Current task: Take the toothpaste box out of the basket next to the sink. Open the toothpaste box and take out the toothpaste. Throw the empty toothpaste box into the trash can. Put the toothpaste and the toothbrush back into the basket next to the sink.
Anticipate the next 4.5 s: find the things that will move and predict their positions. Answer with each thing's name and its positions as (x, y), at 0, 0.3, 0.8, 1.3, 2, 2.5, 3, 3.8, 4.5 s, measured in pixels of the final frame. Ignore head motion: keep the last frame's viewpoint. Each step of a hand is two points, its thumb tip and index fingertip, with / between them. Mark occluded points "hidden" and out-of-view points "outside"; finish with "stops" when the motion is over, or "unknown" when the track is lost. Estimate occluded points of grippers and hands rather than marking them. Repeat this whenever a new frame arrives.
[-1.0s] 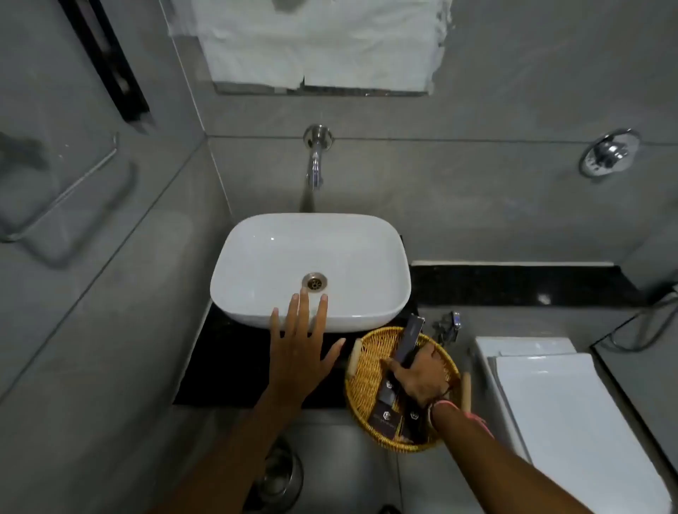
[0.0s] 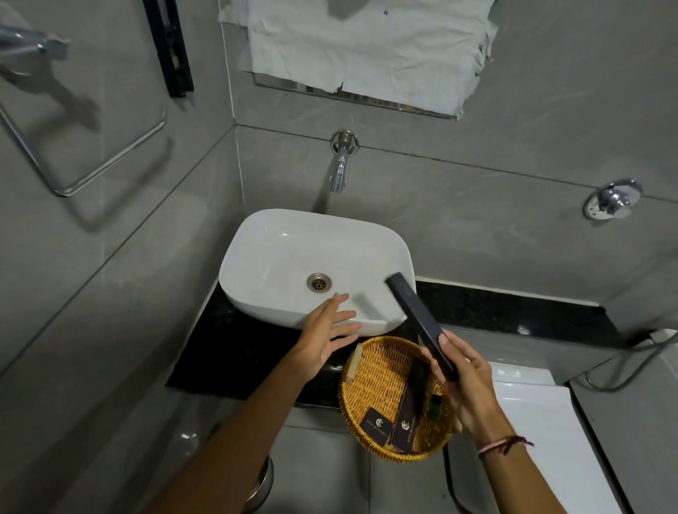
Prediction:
long dark toothpaste box: (422, 324) (388, 300) (357, 277) (326, 270) (357, 287) (240, 483) (246, 447) hidden hidden
white toothbrush: hidden hidden hidden hidden (256, 335) outside outside (223, 486) (406, 386)
small red, white and blue toothpaste tube: hidden hidden hidden hidden (234, 357) outside outside (183, 476) (361, 378)
left hand: (339, 298)/(349, 297) (324, 309)/(334, 299) (309, 321)/(315, 305) (288, 303)/(309, 302) (230, 362)/(239, 350) outside outside (197, 479)/(198, 475) (365, 394)/(357, 382)
right hand: (442, 344)/(438, 333) (409, 290)/(414, 278) (364, 249)/(387, 228) (321, 241)/(354, 198) (393, 270)/(411, 265) (274, 498)/(264, 510) (246, 499)/(254, 493) (248, 487)/(238, 489) (400, 394)/(390, 396)

